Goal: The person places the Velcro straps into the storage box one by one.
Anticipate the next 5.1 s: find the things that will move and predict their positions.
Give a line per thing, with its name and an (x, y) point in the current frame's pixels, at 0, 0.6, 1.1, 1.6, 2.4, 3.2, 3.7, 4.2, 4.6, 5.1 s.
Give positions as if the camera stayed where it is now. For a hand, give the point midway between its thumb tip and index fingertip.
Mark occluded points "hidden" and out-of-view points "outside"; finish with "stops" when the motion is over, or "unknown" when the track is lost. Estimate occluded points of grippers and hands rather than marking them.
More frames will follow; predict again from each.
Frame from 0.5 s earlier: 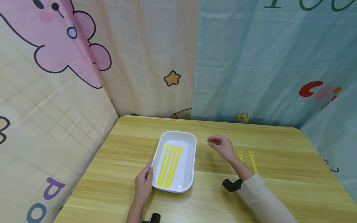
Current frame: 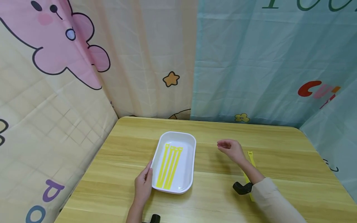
yellow Velcro strap: (246, 178) (246, 178) (246, 178) (246, 178) (246, 176) (246, 176) (246, 173) (246, 172) (245, 168) (243, 165)
right hand: (218, 146) (232, 145) (240, 148) (239, 153) (238, 155) (240, 152) (241, 149) (242, 147) (242, 144) (241, 141)

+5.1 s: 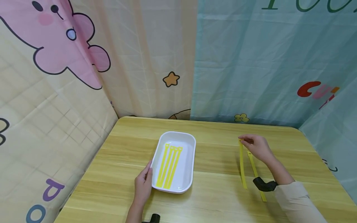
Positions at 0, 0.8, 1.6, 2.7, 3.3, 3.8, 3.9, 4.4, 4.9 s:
yellow Velcro strap: (242, 164) (227, 149) (212, 144) (190, 148) (183, 162) (180, 164) (180, 165) stops
right hand: (240, 141) (225, 131) (211, 125) (193, 129) (187, 142) (185, 145) stops

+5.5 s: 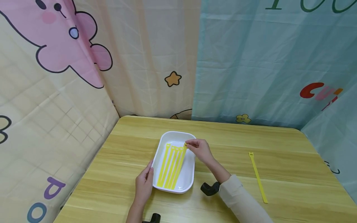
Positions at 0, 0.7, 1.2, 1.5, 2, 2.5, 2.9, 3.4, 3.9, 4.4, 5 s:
right hand: (185, 145) (188, 144) (199, 143) (207, 144) (219, 144) (236, 143) (246, 145) (252, 151) (251, 154) (250, 155) (253, 150)

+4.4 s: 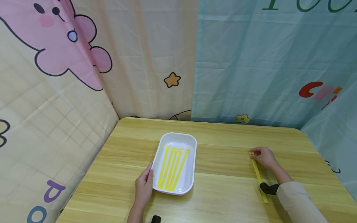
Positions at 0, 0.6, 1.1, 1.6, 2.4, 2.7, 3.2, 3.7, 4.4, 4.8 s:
yellow Velcro strap: (258, 177) (258, 177) (256, 175) (260, 172) (261, 169) (253, 166) hidden (233, 159) (218, 152) (213, 147)
right hand: (250, 155) (253, 150) (255, 144) (257, 142) (256, 140) (252, 139) (243, 135) (233, 132) (220, 128) (216, 126)

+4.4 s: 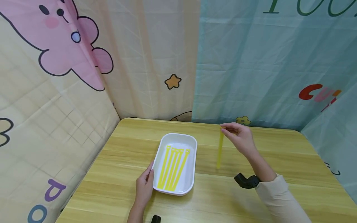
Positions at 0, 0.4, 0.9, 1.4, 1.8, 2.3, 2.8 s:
yellow Velcro strap: (220, 147) (214, 144) (200, 147) (191, 157) (187, 163) (186, 169) (185, 170)
right hand: (221, 129) (216, 126) (205, 128) (193, 140) (190, 146) (189, 148) (188, 148)

